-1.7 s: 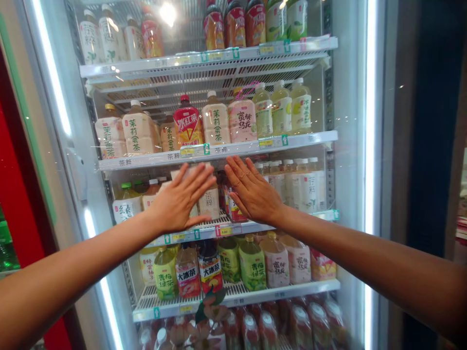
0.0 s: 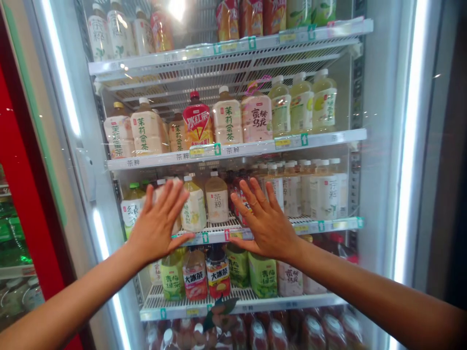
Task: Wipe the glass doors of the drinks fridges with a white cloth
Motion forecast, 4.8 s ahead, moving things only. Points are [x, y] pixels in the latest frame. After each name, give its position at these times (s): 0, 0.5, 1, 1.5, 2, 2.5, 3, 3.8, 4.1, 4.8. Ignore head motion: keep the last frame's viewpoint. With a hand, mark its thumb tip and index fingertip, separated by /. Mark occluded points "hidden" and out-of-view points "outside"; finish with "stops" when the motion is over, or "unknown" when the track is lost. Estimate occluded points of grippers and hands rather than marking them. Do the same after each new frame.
white cloth: [166, 196] [182, 245] [191, 250] [184, 228] [183, 250] [208, 225] [277, 178] [253, 207] [214, 141] [151, 200]
left hand: [196, 236]/[190, 193] [208, 275]/[206, 232] [222, 283]/[215, 241] [213, 262]/[207, 222] [214, 275]/[207, 238] [234, 263]/[236, 218] [303, 221]/[316, 175] [275, 242]/[285, 197] [247, 180]/[235, 130] [178, 234]/[173, 192]
right hand: [227, 238]/[231, 194] [228, 233]/[231, 194] [229, 232]/[233, 194] [230, 232]/[233, 194] [230, 230]/[234, 194] [290, 210]/[298, 177] [327, 199]/[359, 160] [327, 199]/[359, 162] [321, 199]/[368, 163] [238, 175]/[250, 126]

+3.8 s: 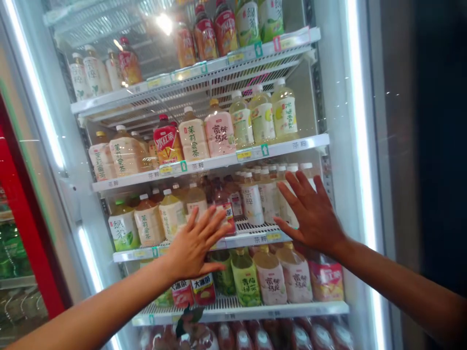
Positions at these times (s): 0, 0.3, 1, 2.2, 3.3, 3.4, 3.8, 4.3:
white cloth: [204, 226] [159, 173] [119, 222] [197, 186] [166, 177] [156, 146] [147, 170] [159, 239]
left hand: [225, 258]/[231, 215] [195, 202]/[175, 162] [144, 251]/[134, 215] [211, 207]/[213, 173] [143, 207]/[125, 182] [142, 208]/[121, 183] [129, 222]/[109, 195] [137, 230]/[114, 201]
right hand: [274, 215]/[283, 184] [266, 216]/[277, 189] [192, 196]/[189, 157] [202, 233]/[203, 187] [165, 221]/[145, 185] [155, 198]/[143, 155] [155, 228]/[134, 183] [171, 277]/[147, 245]

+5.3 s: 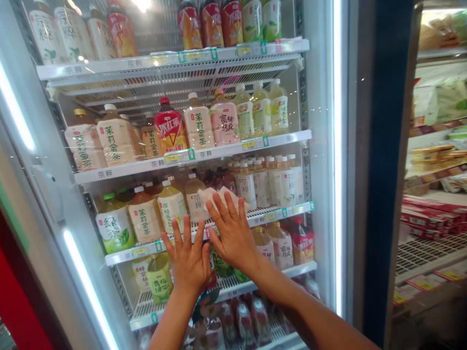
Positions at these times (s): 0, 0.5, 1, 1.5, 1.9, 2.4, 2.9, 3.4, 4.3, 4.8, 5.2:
white cloth: [222, 204] [238, 218] [244, 235] [241, 255] [240, 245] [241, 247] [240, 253] [240, 264] [236, 240] [282, 239] [317, 194]
left hand: [203, 244]/[201, 223] [205, 243]/[201, 224] [205, 243]/[201, 224] [204, 244]/[200, 225] [204, 244]/[200, 225] [204, 244]/[201, 224] [204, 244]/[201, 225] [204, 244]/[200, 225] [205, 244]/[200, 226] [211, 249]/[206, 230] [286, 222]/[292, 197]
right hand: [211, 237]/[210, 210] [219, 243]/[224, 219] [222, 255]/[231, 228] [218, 270]/[229, 243] [215, 268]/[227, 239] [216, 270]/[229, 241] [215, 274]/[228, 246] [215, 284]/[227, 254] [212, 270]/[223, 237] [261, 257]/[273, 231] [290, 214]/[312, 191]

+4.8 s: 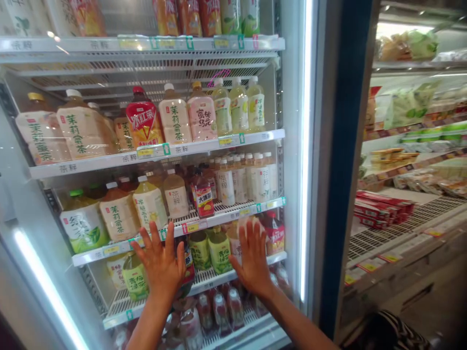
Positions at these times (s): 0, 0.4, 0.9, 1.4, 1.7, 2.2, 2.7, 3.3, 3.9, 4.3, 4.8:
white cloth: [250, 231] [282, 189] [274, 209] [240, 223] [213, 184] [162, 193] [164, 214] [148, 261] [138, 201] [151, 204] [189, 176]
left hand: [182, 243]/[175, 225] [253, 216]/[258, 193] [250, 216]/[259, 194] [212, 226]/[215, 203] [164, 224]/[157, 200] [129, 238]/[112, 218] [129, 253]/[114, 237] [128, 254]/[115, 237] [128, 254]/[114, 237] [127, 253]/[114, 237] [155, 234]/[141, 214]
right hand: [231, 249]/[242, 224] [259, 208]/[277, 187] [255, 223]/[271, 202] [226, 239]/[231, 215] [191, 216]/[197, 186] [143, 234]/[142, 196] [149, 255]/[145, 222] [135, 282]/[128, 252] [119, 242]/[120, 206] [130, 246]/[133, 208] [167, 209]/[177, 176]

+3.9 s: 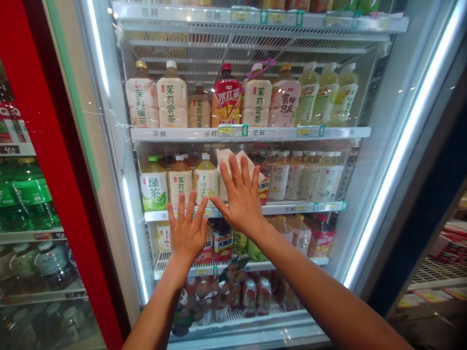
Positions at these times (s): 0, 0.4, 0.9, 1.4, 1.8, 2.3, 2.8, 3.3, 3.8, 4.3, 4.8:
white cloth: [239, 168] [246, 174] [293, 152] [347, 153] [388, 138] [392, 121] [321, 123] [269, 125] [224, 107] [230, 61] [314, 78]
left hand: [206, 217]/[207, 198] [206, 216]/[208, 197] [238, 204]/[243, 180] [285, 193]/[302, 168] [304, 184]/[326, 157] [308, 166]/[338, 131] [259, 138]/[275, 97] [221, 136]/[230, 95] [191, 138]/[194, 99] [185, 137]/[188, 94] [227, 132]/[243, 87]
right hand: [209, 203]/[224, 169] [216, 209]/[231, 174] [256, 182]/[284, 150] [301, 179]/[339, 152] [338, 165]/[381, 136] [336, 149]/[388, 113] [275, 151]/[313, 103] [232, 164]/[252, 108] [202, 160]/[204, 106] [203, 127]/[209, 73] [269, 142]/[292, 82]

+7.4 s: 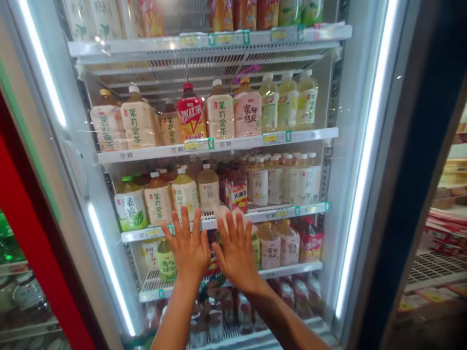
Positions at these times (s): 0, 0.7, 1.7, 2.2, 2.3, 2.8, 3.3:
white cloth: [231, 222] [241, 220] [246, 268] [261, 277] [269, 247] [314, 221] [336, 215]
left hand: [204, 230]/[198, 211] [207, 264]/[203, 249] [206, 267]/[203, 252] [207, 266]/[203, 252] [207, 267]/[204, 252] [218, 268]/[214, 252] [238, 260]/[241, 243]
right hand: [214, 237]/[219, 214] [222, 247]/[232, 227] [225, 281]/[232, 258] [240, 281]/[248, 261] [249, 265]/[262, 245] [284, 240]/[306, 222] [304, 232]/[330, 215]

